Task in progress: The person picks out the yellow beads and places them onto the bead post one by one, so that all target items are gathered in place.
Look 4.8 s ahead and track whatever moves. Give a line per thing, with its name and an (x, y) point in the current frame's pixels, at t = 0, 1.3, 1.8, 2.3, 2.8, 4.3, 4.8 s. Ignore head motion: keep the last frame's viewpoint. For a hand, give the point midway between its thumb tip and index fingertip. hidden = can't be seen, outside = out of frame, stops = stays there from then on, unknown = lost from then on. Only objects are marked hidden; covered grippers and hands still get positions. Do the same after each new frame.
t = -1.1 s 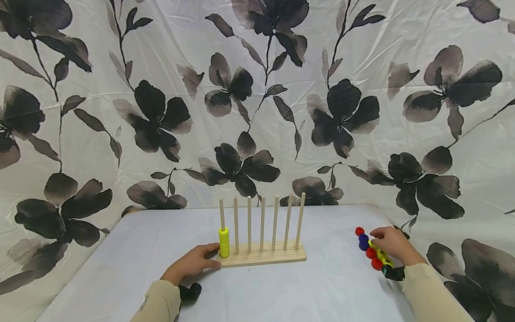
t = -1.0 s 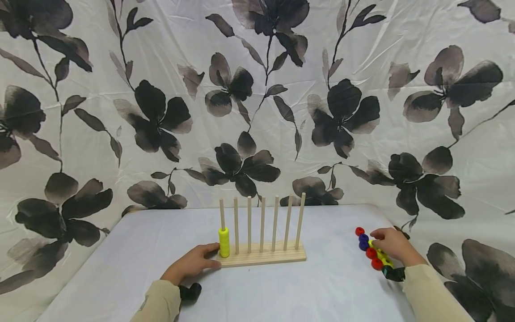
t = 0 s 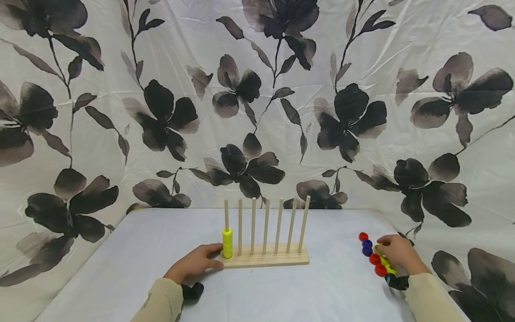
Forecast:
yellow bead: (378, 248) (353, 215) (341, 205) (328, 196) (308, 185) (258, 185) (243, 188)
right hand: (367, 244) (340, 214) (330, 203) (318, 196) (298, 186) (250, 185) (235, 189)

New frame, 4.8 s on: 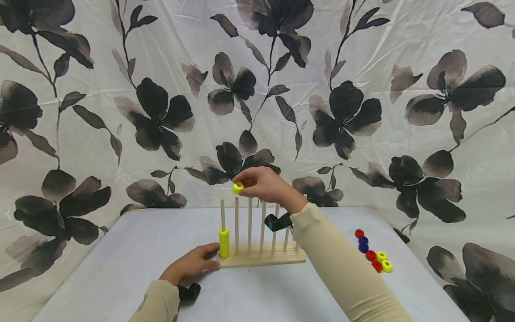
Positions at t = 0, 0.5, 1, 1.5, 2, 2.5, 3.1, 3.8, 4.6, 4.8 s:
yellow bead: (238, 187) (226, 194) (222, 197) (224, 226) stops
right hand: (230, 188) (218, 195) (215, 198) (219, 197) (236, 196) (275, 194) (310, 201) (346, 218) (364, 246) (365, 249)

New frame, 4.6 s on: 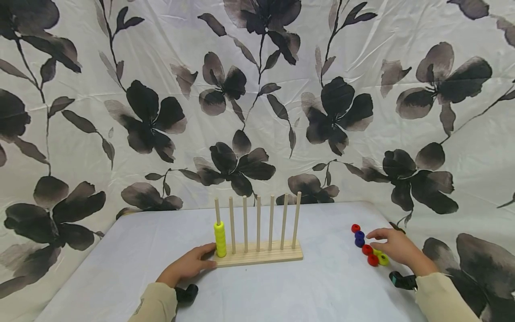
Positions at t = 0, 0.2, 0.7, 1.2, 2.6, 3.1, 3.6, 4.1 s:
yellow bead: (378, 252) (378, 252) (377, 249) (377, 247) (353, 231) (340, 228) (326, 225) (314, 219)
right hand: (359, 241) (361, 244) (364, 247) (364, 245) (341, 231) (328, 227) (315, 224) (305, 218)

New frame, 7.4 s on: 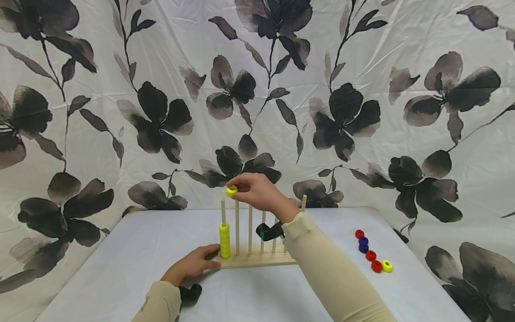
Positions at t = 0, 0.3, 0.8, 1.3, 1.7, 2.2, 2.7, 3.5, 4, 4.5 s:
yellow bead: (231, 191) (228, 192) (223, 195) (222, 198) (224, 220) stops
right hand: (223, 191) (220, 193) (216, 195) (215, 198) (215, 200) (218, 198) (230, 196) (279, 191) (311, 200) (334, 220)

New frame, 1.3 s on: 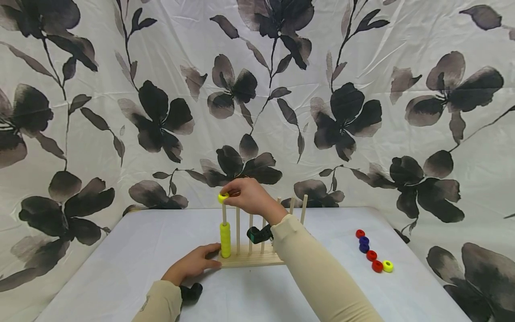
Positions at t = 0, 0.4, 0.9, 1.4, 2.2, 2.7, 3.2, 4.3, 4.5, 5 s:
yellow bead: (223, 198) (225, 220) stops
right hand: (216, 198) (216, 199) (219, 198) (231, 195) (280, 191) (312, 200) (334, 220) (373, 260) stops

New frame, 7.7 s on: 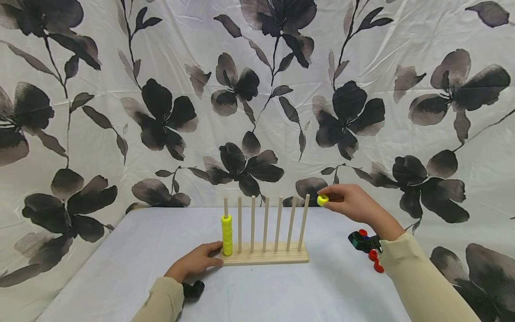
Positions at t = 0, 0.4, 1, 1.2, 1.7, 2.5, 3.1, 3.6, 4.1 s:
yellow bead: (323, 199) (310, 193) (290, 189) (282, 188) (263, 189) (236, 191) (226, 194) (225, 197) (226, 212)
right hand: (313, 200) (299, 193) (281, 190) (273, 190) (255, 190) (228, 192) (218, 194) (218, 198) unknown

